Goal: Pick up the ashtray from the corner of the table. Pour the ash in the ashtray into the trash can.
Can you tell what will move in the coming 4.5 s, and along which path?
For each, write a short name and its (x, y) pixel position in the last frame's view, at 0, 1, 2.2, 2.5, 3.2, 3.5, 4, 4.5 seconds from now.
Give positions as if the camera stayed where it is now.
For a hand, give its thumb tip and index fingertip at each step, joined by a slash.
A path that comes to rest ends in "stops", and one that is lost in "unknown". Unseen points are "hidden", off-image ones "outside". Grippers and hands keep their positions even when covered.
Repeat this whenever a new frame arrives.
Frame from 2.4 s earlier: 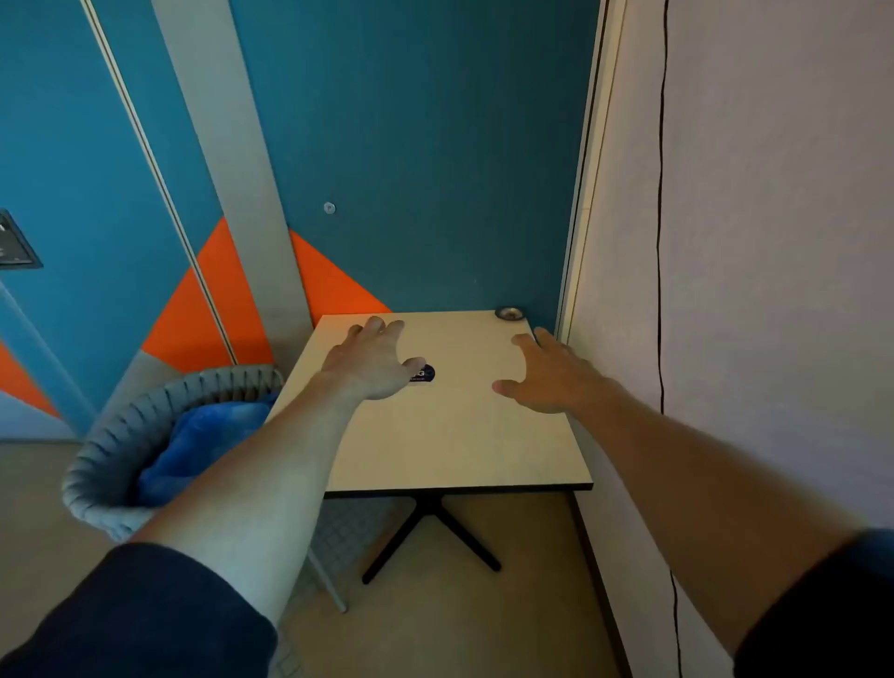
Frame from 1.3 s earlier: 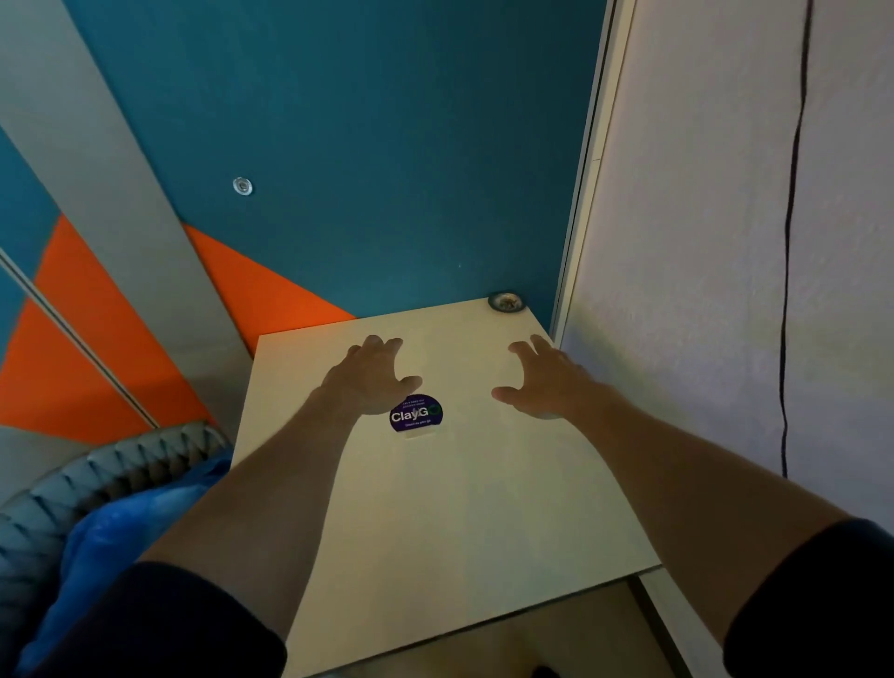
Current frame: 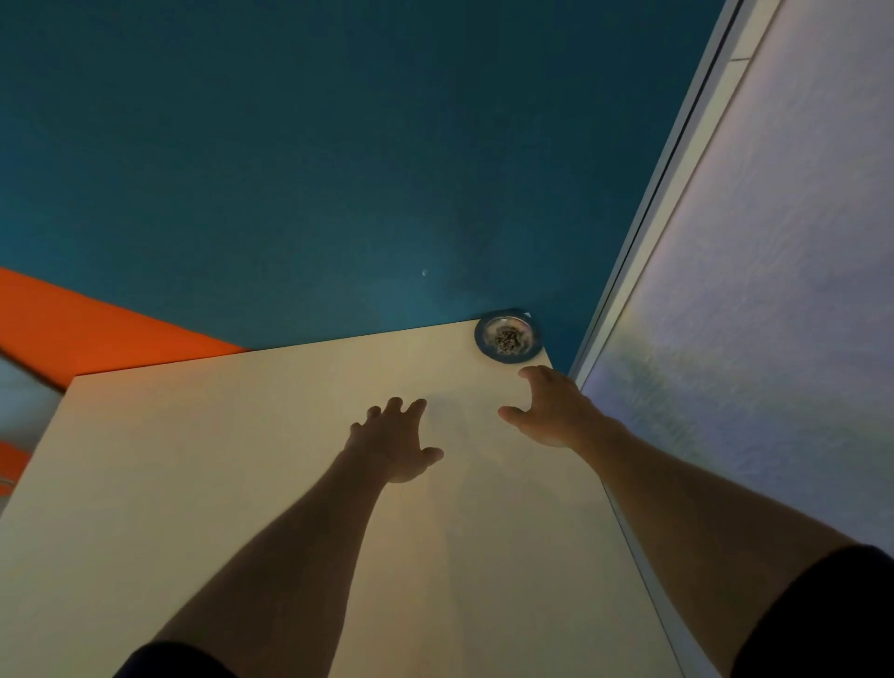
round metal ashtray: (508, 337) (507, 337) (512, 316) (491, 309) (318, 349) (183, 397) outside outside
left hand: (442, 448)/(421, 398) (466, 426)/(469, 360) (450, 313)/(453, 312) (437, 321)/(443, 316) (258, 351)/(260, 355) (91, 413)/(102, 413) outside outside
right hand: (497, 409)/(523, 371) (528, 337)/(531, 349) (544, 325)/(546, 326) (531, 317)/(532, 319) (377, 353)/(372, 357) (252, 395)/(247, 397) outside outside

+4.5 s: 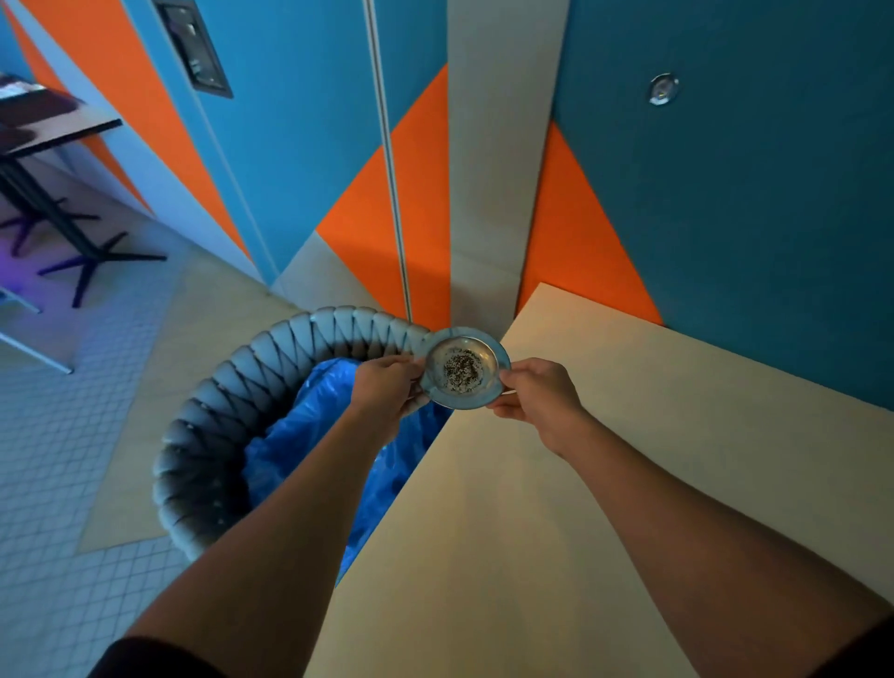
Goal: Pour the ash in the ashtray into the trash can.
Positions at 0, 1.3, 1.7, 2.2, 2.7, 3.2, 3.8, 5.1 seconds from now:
round metal ashtray: (462, 368) (330, 429) (321, 422) (312, 413) (313, 410) (316, 409) (320, 412) (323, 415)
left hand: (422, 362)/(425, 363) (300, 432)/(305, 433) (298, 422)/(299, 425) (294, 413)/(292, 413) (298, 414)/(300, 414) (303, 414)/(306, 413) (308, 418)/(311, 416) (315, 418)/(318, 426)
right hand: (503, 376)/(498, 376) (377, 455)/(386, 459) stops

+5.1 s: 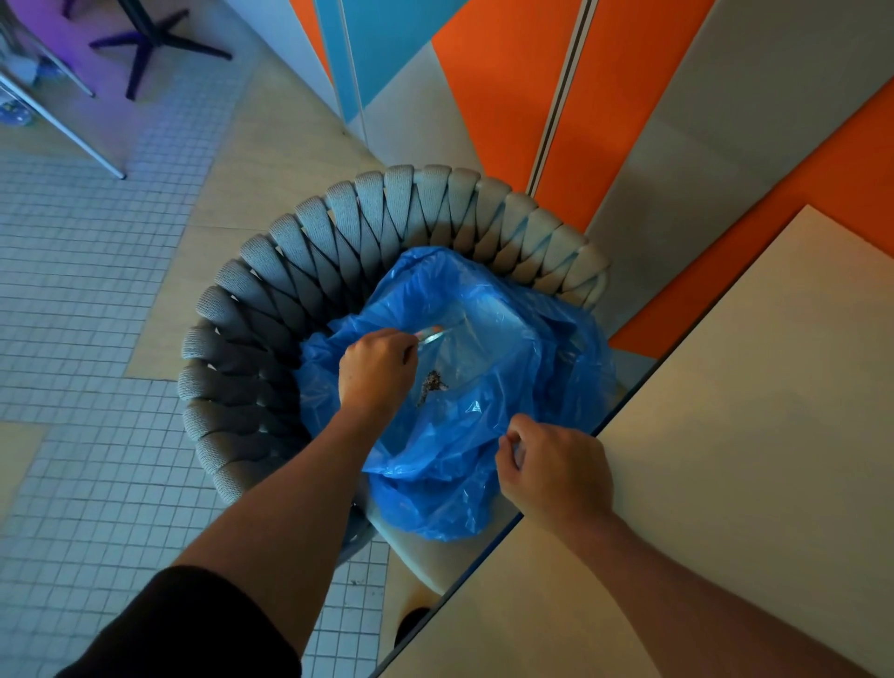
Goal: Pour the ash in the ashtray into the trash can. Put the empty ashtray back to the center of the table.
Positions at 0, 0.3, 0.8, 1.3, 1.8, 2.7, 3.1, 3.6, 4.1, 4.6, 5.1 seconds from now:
round metal ashtray: (423, 337) (428, 339) (435, 349) (415, 339) (415, 345) (419, 343) (423, 349) (466, 365) (582, 443) (752, 617) outside
left hand: (411, 340)/(412, 350) (415, 348)/(414, 356) (418, 365)/(419, 370) (394, 343)/(400, 342) (395, 346)/(399, 348) (401, 345)/(406, 352) (390, 348)/(396, 348) (423, 358)/(424, 361) (523, 417)/(529, 421) (685, 577)/(688, 573) outside
right hand: (501, 439)/(515, 450) (500, 439)/(513, 450) (500, 440)/(514, 451) (501, 439)/(513, 449) (498, 439)/(512, 450) (501, 438)/(514, 447) (497, 437)/(513, 444) (516, 415)/(529, 402) (634, 480)/(646, 462) outside/(831, 664) outside

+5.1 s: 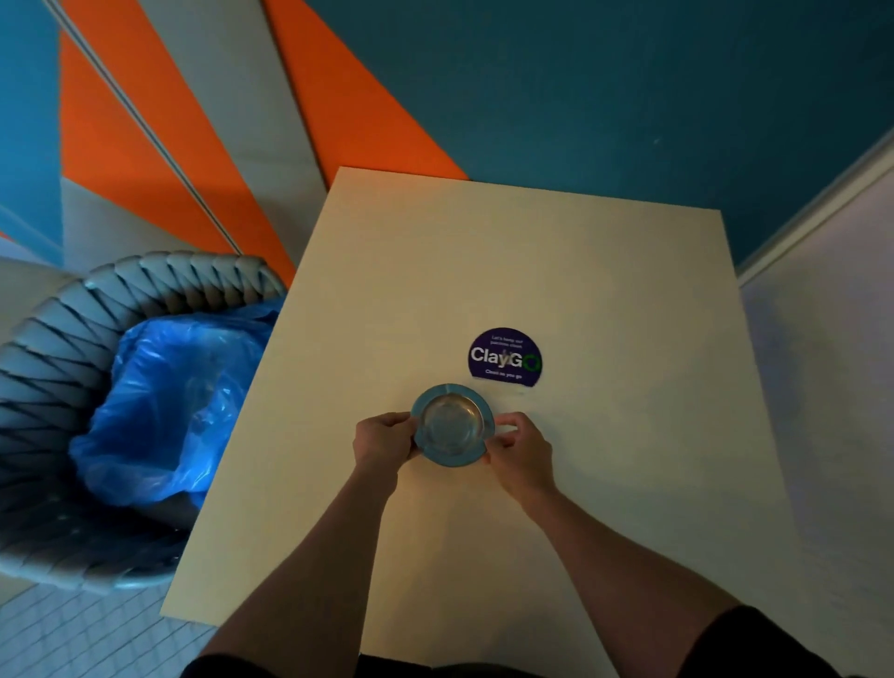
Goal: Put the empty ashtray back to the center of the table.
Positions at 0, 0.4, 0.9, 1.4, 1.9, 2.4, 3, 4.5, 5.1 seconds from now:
round metal ashtray: (453, 425) (495, 436) (506, 443) (506, 440) (505, 443) (503, 443) (502, 443) (507, 387) (507, 355)
left hand: (416, 424)/(417, 421) (459, 430)/(463, 426) (467, 439)/(476, 442) (465, 420)/(470, 418) (464, 459)/(461, 470) (469, 419)/(474, 421) (464, 437)/(461, 437) (471, 382)/(472, 377) (472, 348)/(472, 344)
right hand: (488, 440)/(491, 427) (531, 459)/(534, 444) (539, 466)/(545, 454) (541, 460)/(538, 457) (548, 433)/(548, 431) (541, 473)/(535, 469) (539, 442)/(539, 438) (543, 399)/(542, 402) (542, 367)/(540, 365)

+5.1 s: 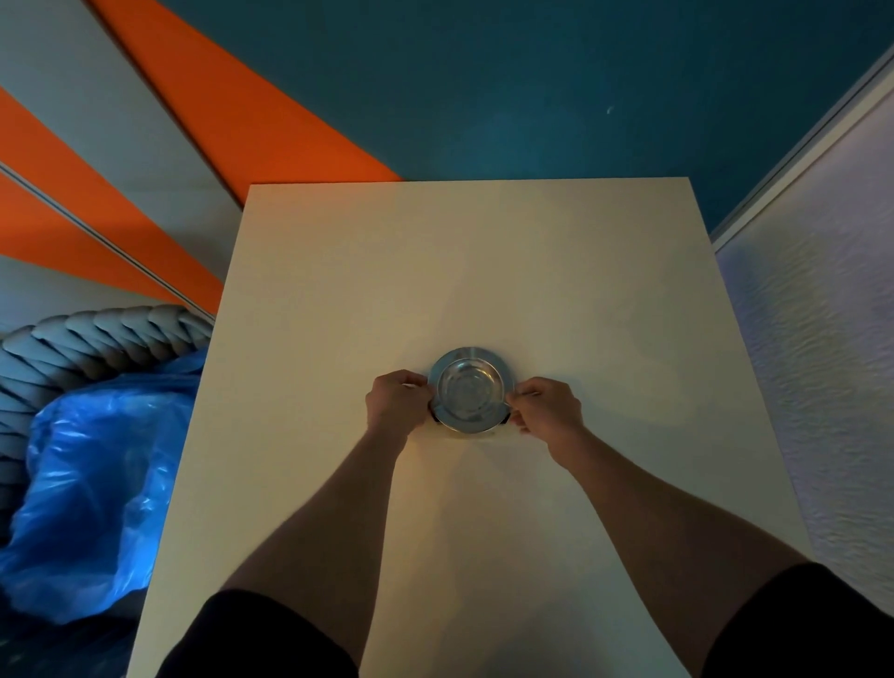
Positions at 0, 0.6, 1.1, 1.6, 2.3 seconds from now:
left hand: (430, 389)/(429, 383) (430, 385)/(431, 378) (429, 388)/(433, 381) (417, 392)/(402, 365) (419, 382)/(402, 348)
right hand: (512, 398)/(509, 399) (515, 386)/(509, 389) (516, 389)/(510, 391) (527, 390)/(524, 379) (531, 399)/(533, 357)

